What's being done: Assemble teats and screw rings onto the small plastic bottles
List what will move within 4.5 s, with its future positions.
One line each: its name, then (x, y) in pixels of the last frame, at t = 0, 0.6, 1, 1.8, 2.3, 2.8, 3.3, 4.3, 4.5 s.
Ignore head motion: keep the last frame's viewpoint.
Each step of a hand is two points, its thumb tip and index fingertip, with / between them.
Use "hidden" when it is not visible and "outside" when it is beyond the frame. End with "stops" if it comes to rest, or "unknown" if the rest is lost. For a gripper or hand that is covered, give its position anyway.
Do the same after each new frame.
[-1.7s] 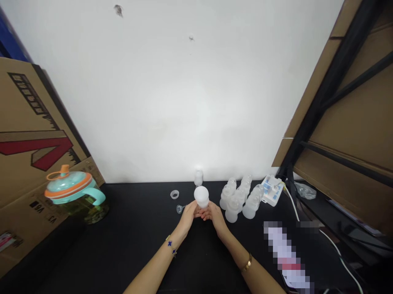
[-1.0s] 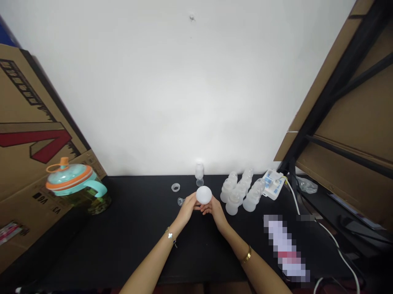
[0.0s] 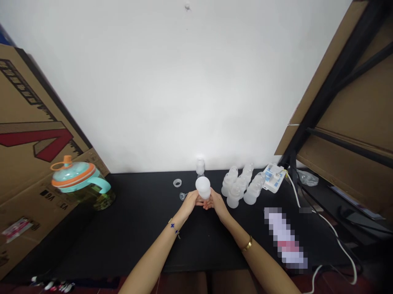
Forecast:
frosted plastic baby bottle with clear cap: (203, 189) (203, 189) (203, 189) (205, 187) (198, 186) (195, 185) (203, 188) (200, 200) (199, 200)
left hand: (203, 188)/(207, 195) (203, 188)/(206, 195) (203, 188)/(207, 192) (202, 187)/(207, 186) (200, 187)/(200, 184) (193, 183)/(190, 180) (200, 189)/(199, 186) (206, 199)/(201, 179) (206, 201)/(203, 180)
right hand: (208, 186)/(204, 197) (208, 186)/(204, 196) (207, 187)/(204, 196) (208, 190)/(201, 200) (206, 188)/(202, 201) (209, 187)/(208, 189) (214, 185)/(215, 184) (204, 195)/(203, 186) (203, 197)/(205, 181)

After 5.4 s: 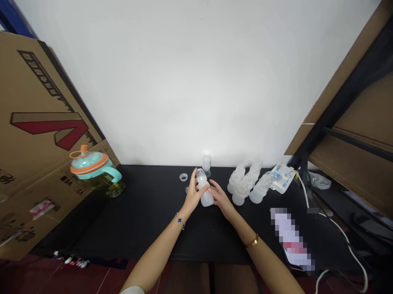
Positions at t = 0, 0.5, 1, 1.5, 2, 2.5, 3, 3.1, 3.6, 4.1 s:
frosted plastic baby bottle with clear cap: (204, 188) (205, 184) (210, 184) (211, 184) (211, 183) (209, 182) (209, 184) (209, 184) (210, 182) (210, 186)
left hand: (208, 185)/(196, 169) (205, 182)/(192, 168) (201, 181)/(198, 171) (201, 181)/(200, 173) (201, 181)/(200, 173) (201, 181)/(196, 170) (201, 181)/(197, 172) (200, 181)/(197, 173) stops
right hand: (209, 189)/(209, 180) (206, 193)/(209, 184) (213, 188)/(217, 181) (212, 189)/(217, 181) (211, 189)/(216, 181) (212, 190)/(216, 181) (212, 192)/(214, 184) (213, 192)/(214, 185) (216, 185)/(216, 181) (217, 184)/(206, 192)

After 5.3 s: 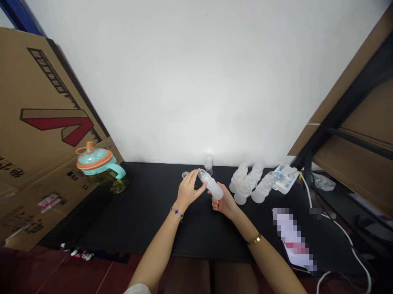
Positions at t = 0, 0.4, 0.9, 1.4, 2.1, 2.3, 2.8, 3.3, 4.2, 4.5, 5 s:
frosted plastic baby bottle with clear cap: (211, 185) (212, 184) (207, 183) (210, 184) (211, 182) (212, 180) (216, 181) (221, 179) (226, 178) stops
left hand: (204, 182)/(201, 169) (204, 182)/(201, 169) (203, 178)/(198, 167) (206, 181)/(201, 168) (208, 184)/(204, 170) (209, 186)/(208, 173) (209, 187)/(211, 178) (210, 187)/(213, 182) (194, 181)/(188, 177) (192, 179)/(187, 175) (192, 182)/(191, 182)
right hand: (218, 183)/(208, 192) (218, 183)/(210, 192) (211, 187)/(209, 188) (210, 190)/(211, 184) (211, 193)/(208, 193) (210, 195)/(206, 196) (209, 196)/(204, 190) (209, 195)/(209, 184) (214, 191)/(216, 179) stops

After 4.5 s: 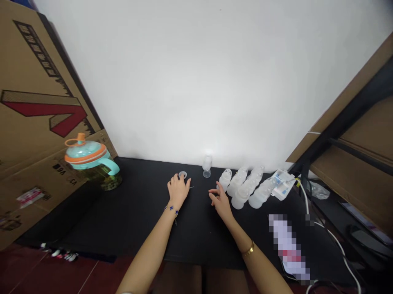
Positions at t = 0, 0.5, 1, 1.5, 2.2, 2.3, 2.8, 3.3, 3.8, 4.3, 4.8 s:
translucent screw ring: (182, 175) (189, 179) (196, 180) (204, 178) (207, 180) (207, 180) (206, 179) (203, 179) (201, 179) stops
left hand: (189, 179)/(184, 175) (189, 182)/(188, 182) (196, 184)/(195, 184) (205, 181)/(202, 182) (208, 183)/(206, 184) (208, 183)/(206, 184) (206, 182)/(205, 183) (201, 178)/(202, 182) (200, 177)/(200, 182) (202, 180)/(198, 177) (203, 185)/(199, 177)
right hand: (211, 193)/(215, 181) (210, 194)/(213, 182) (208, 194)/(208, 186) (204, 198)/(202, 194) (205, 193)/(206, 191) (205, 193)/(206, 190) (208, 192)/(207, 191) stops

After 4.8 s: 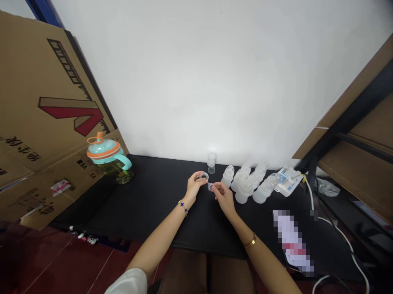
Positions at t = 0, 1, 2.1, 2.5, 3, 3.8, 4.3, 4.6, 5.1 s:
translucent screw ring: (204, 176) (206, 177) (209, 180) (210, 179) (211, 181) (212, 183) stops
left hand: (208, 180)/(204, 173) (209, 183)/(206, 173) (212, 185)/(210, 176) (212, 185)/(210, 176) (213, 186)/(211, 177) (213, 188)/(215, 180) stops

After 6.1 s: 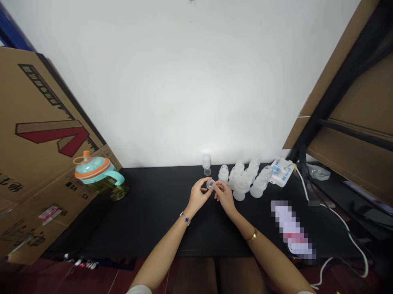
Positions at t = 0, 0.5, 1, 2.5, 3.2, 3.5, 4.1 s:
left hand: (212, 188)/(212, 179) (211, 187)/(212, 180) (210, 187)/(212, 181) (210, 188)/(212, 188) (210, 188)/(211, 190) stops

